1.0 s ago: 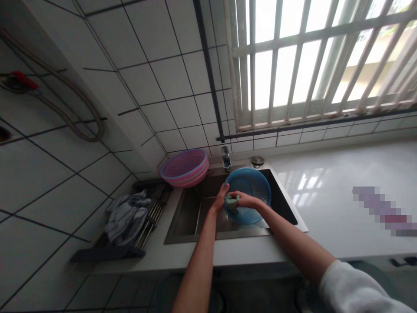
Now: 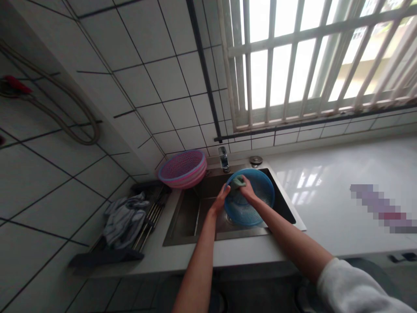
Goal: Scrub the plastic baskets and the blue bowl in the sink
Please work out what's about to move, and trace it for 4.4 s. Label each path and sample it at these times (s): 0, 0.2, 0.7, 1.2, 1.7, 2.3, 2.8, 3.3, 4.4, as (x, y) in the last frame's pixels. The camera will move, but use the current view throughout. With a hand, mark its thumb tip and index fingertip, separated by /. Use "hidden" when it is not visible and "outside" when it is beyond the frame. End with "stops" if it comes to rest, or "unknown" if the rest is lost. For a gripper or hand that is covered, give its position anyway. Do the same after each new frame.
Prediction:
green scrubbing sponge: (238, 183) (235, 187) (240, 182) (238, 185) (230, 201) (228, 201) (235, 185) (229, 197) (237, 184)
right hand: (235, 185)/(234, 180) (235, 189)/(232, 183) (236, 181)/(236, 179) (234, 185)/(233, 184) (228, 202)/(225, 199) (227, 201)/(223, 197) (233, 185)/(231, 181) (227, 199)/(226, 196) (236, 184)/(234, 182)

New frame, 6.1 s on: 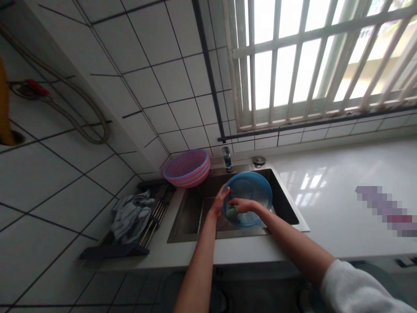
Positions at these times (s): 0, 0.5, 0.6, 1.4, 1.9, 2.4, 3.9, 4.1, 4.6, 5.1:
green scrubbing sponge: (231, 212) (235, 194) (231, 206) (233, 198) (232, 200) (233, 199) (236, 194) (240, 184) (233, 206) (235, 190)
right hand: (235, 214)/(227, 213) (232, 195)/(229, 191) (229, 204)/(225, 202) (230, 198)/(229, 196) (230, 200)/(227, 197) (230, 199)/(229, 196) (232, 196)/(228, 191) (239, 185)/(237, 181) (233, 210)/(228, 205) (234, 191)/(231, 189)

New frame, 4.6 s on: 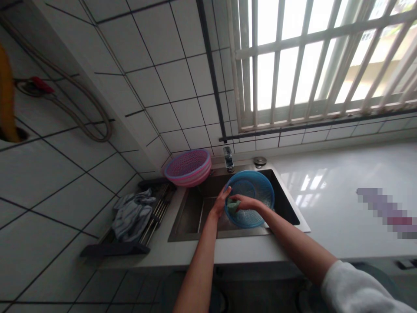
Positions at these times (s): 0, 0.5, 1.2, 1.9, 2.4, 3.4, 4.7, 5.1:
green scrubbing sponge: (233, 206) (236, 190) (240, 185) (242, 183) (243, 184) (241, 185) (236, 193) (238, 189)
right hand: (233, 210)/(228, 205) (235, 191)/(232, 189) (237, 185)/(235, 182) (240, 184)/(238, 182) (240, 184)/(239, 182) (238, 184)/(237, 185) (233, 194)/(233, 194) (234, 193)/(235, 194)

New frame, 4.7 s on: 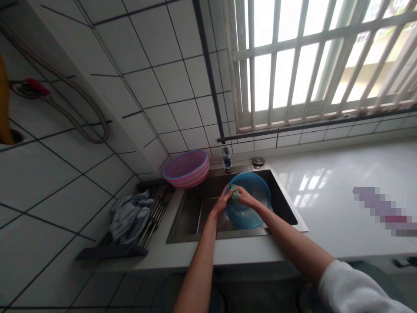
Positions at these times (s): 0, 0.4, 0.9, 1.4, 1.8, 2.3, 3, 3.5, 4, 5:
green scrubbing sponge: (235, 193) (237, 190) (243, 183) (239, 187) (237, 191) (233, 205) (232, 206) (240, 185) (242, 184) (234, 191)
right hand: (232, 194)/(232, 194) (233, 193)/(234, 194) (239, 185)/(239, 184) (234, 191)/(234, 189) (233, 196)/(233, 195) (233, 210)/(232, 208) (232, 212)/(231, 210) (236, 188)/(236, 188) (239, 184)/(238, 185) (233, 192)/(233, 191)

